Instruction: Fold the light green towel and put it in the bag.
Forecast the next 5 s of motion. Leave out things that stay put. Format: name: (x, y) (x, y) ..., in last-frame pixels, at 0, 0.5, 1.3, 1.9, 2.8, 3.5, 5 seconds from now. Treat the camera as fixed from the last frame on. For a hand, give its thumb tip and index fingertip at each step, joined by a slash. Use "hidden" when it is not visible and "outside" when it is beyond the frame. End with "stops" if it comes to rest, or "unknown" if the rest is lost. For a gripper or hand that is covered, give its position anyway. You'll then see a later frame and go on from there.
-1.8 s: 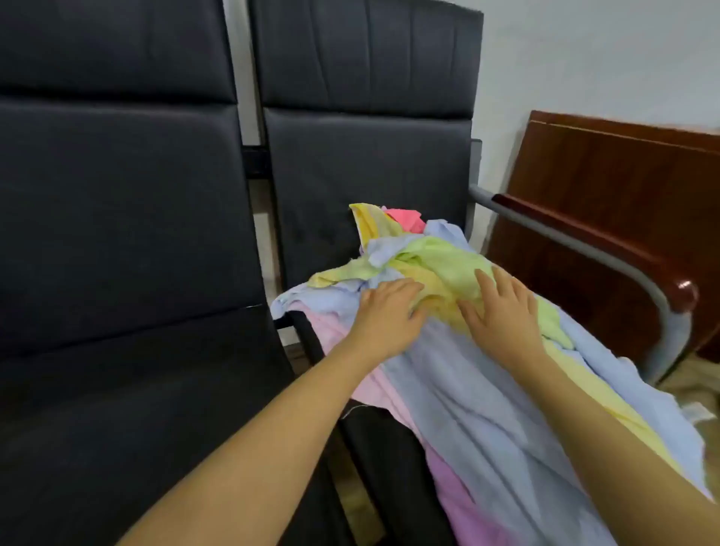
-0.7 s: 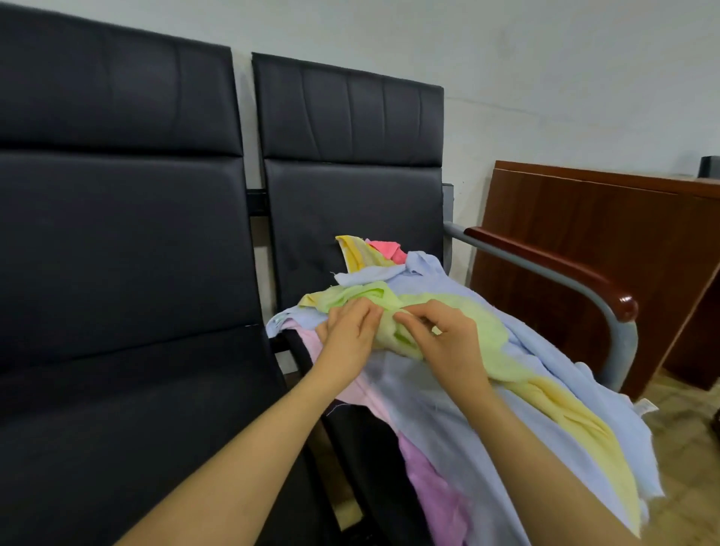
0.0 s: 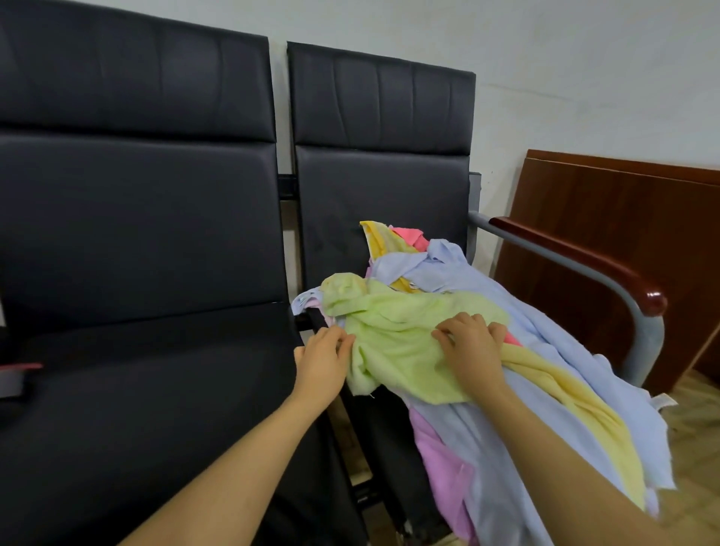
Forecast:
light green towel: (405, 335) (319, 334) (175, 455) (145, 445) (140, 424) (67, 443) (74, 495)
left hand: (348, 333)/(347, 350) (231, 278)/(238, 300) (88, 353)/(80, 356) (90, 444)/(93, 414) (85, 436)/(85, 424) outside (97, 425)/(88, 405)
right hand: (436, 327)/(438, 331) (349, 279)/(338, 280) (212, 331)/(212, 324) (190, 423)/(208, 393) (194, 428)/(197, 428) (181, 349)/(166, 346) (109, 397)/(106, 397)

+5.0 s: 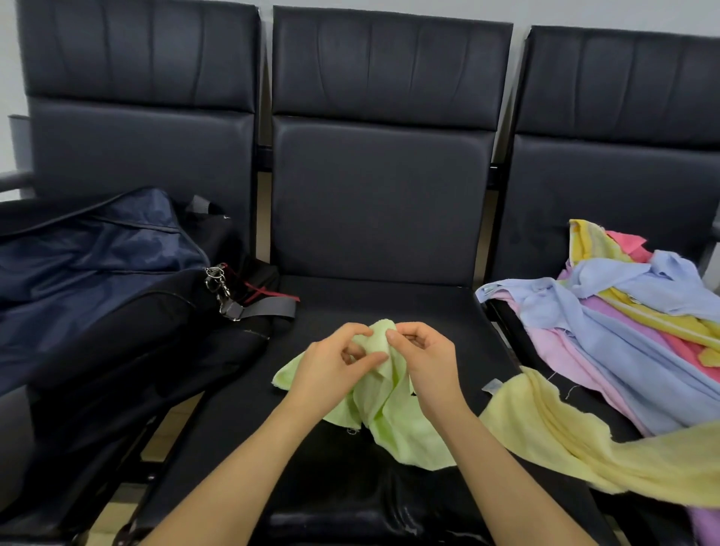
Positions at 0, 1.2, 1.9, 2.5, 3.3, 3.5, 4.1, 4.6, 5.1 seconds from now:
light green towel: (385, 400) (414, 296) (413, 297) (408, 295) (421, 286) (420, 301) (411, 263) (398, 327) (390, 323)
left hand: (385, 353)/(376, 336) (328, 113)/(341, 103) (298, 137)/(306, 119) (292, 161)/(303, 139) (286, 107)/(277, 81) (283, 120)/(270, 102) (264, 84)/(255, 104) (238, 145)/(246, 154) (245, 161)/(245, 182)
right hand: (389, 334)/(387, 334) (529, 130)/(530, 112) (568, 170)/(561, 152) (561, 162)/(558, 147) (643, 124)/(652, 76) (637, 142)/(629, 119) (640, 108)/(630, 101) (621, 154)/(601, 173) (588, 166)/(570, 165)

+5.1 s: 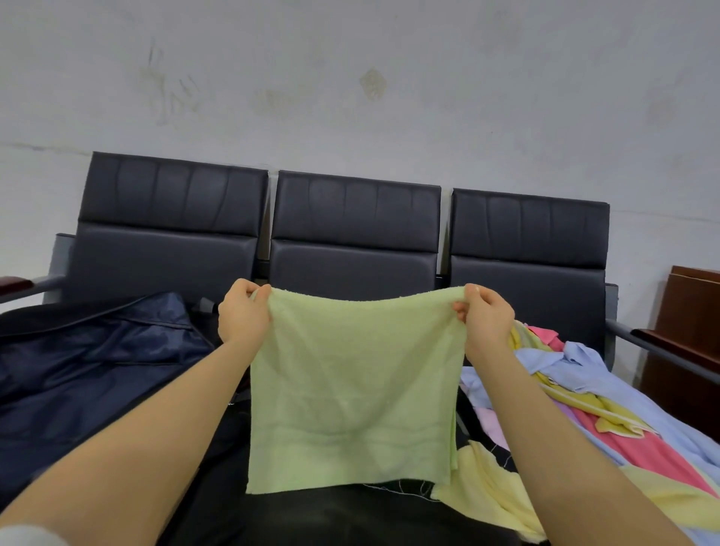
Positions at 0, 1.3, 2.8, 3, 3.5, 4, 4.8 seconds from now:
light green towel: (356, 392) (363, 305) (359, 432) (356, 437) (349, 461) stops
left hand: (263, 286)/(261, 298) (281, 263)/(283, 267) (320, 419)/(314, 397) (320, 427)/(311, 401) (303, 438)/(297, 415) (284, 435)/(289, 412) (345, 411)/(346, 392)
right hand: (470, 292)/(462, 291) (457, 261)/(449, 274) (397, 408)/(399, 390) (393, 429)/(394, 407) (383, 454)/(384, 430) (352, 464)/(349, 438) (376, 460)/(374, 441)

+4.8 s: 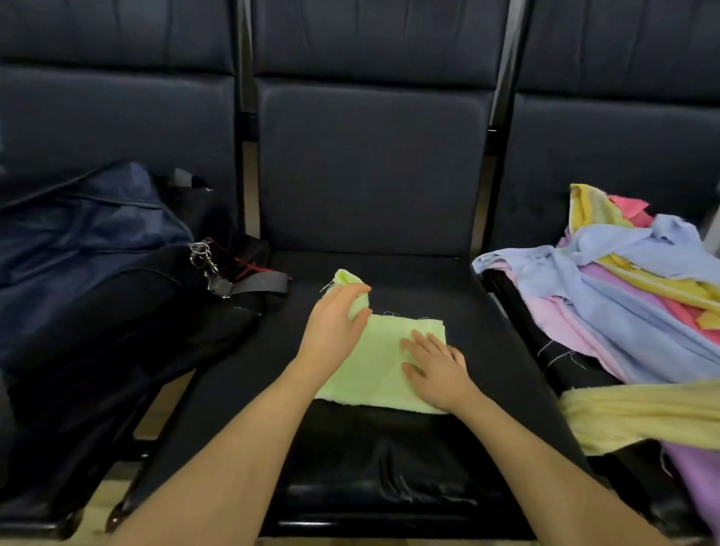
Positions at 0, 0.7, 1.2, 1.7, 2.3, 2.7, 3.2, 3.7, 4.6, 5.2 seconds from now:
light green towel: (377, 358) (393, 359) (378, 342) (374, 337) (372, 329) (373, 331) (372, 339) (362, 345) (56, 198) (40, 236)
left hand: (366, 307)/(367, 284) (373, 360)/(367, 335) (358, 356)/(359, 328) (359, 380)/(355, 368) (339, 347)/(334, 328) (333, 318)/(322, 294) (333, 311)/(325, 295) (325, 329)/(321, 301) (28, 199)/(48, 201) outside/(11, 227)
right hand: (404, 358)/(402, 335) (409, 347)/(411, 330) (399, 347)/(403, 324) (381, 376)/(372, 351) (379, 369)/(383, 341) (407, 332)/(413, 330) (400, 332)/(414, 312) (396, 335)/(394, 322) (137, 178)/(146, 173) (90, 225)/(93, 218)

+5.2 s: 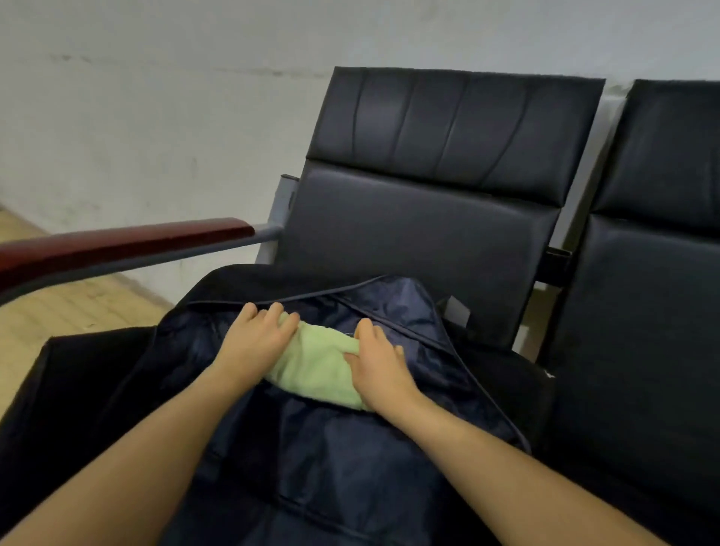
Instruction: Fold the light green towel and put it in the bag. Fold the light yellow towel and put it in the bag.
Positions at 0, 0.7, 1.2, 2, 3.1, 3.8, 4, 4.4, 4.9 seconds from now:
light green towel: (317, 364) (314, 371) (339, 401) outside stops
left hand: (259, 336)/(276, 323) (305, 373)/(283, 377) (321, 376)/(312, 373) outside unknown
right hand: (352, 348)/(355, 337) (322, 401)/(326, 368) (373, 373)/(370, 348) unknown

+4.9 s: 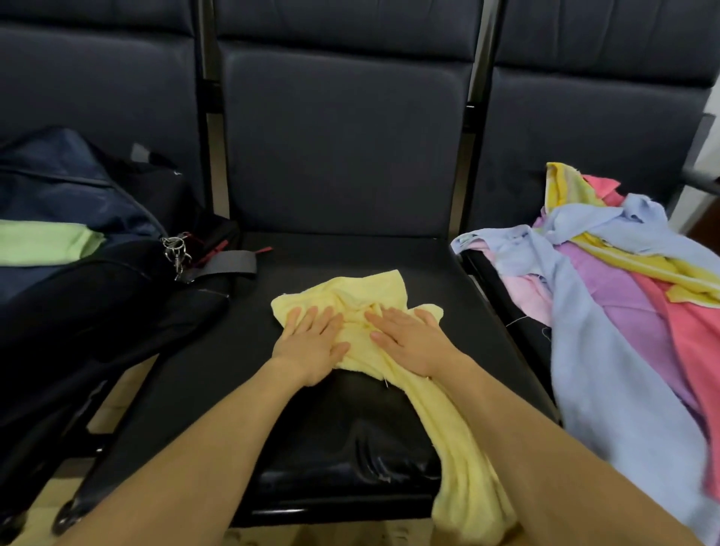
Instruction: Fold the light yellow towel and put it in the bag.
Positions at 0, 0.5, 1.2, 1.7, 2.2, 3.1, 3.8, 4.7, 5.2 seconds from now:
light yellow towel: (411, 383) (409, 378) (409, 381) (411, 392) (401, 400) (397, 399) (407, 399) (352, 264) (346, 302)
left hand: (344, 339)/(339, 309) (365, 348)/(361, 338) (321, 276)/(326, 285) (325, 282)/(325, 281) (331, 339)/(318, 349) (347, 252)/(343, 254) (345, 288)/(342, 294) (220, 108)/(252, 75) (237, 125)/(256, 117)
right hand: (372, 331)/(366, 312) (389, 323)/(398, 313) (419, 281)/(418, 272) (400, 288)/(397, 282) (382, 299)/(379, 305) (361, 272)/(363, 266) (390, 269)/(388, 267) (492, 89)/(490, 61) (458, 165)/(460, 144)

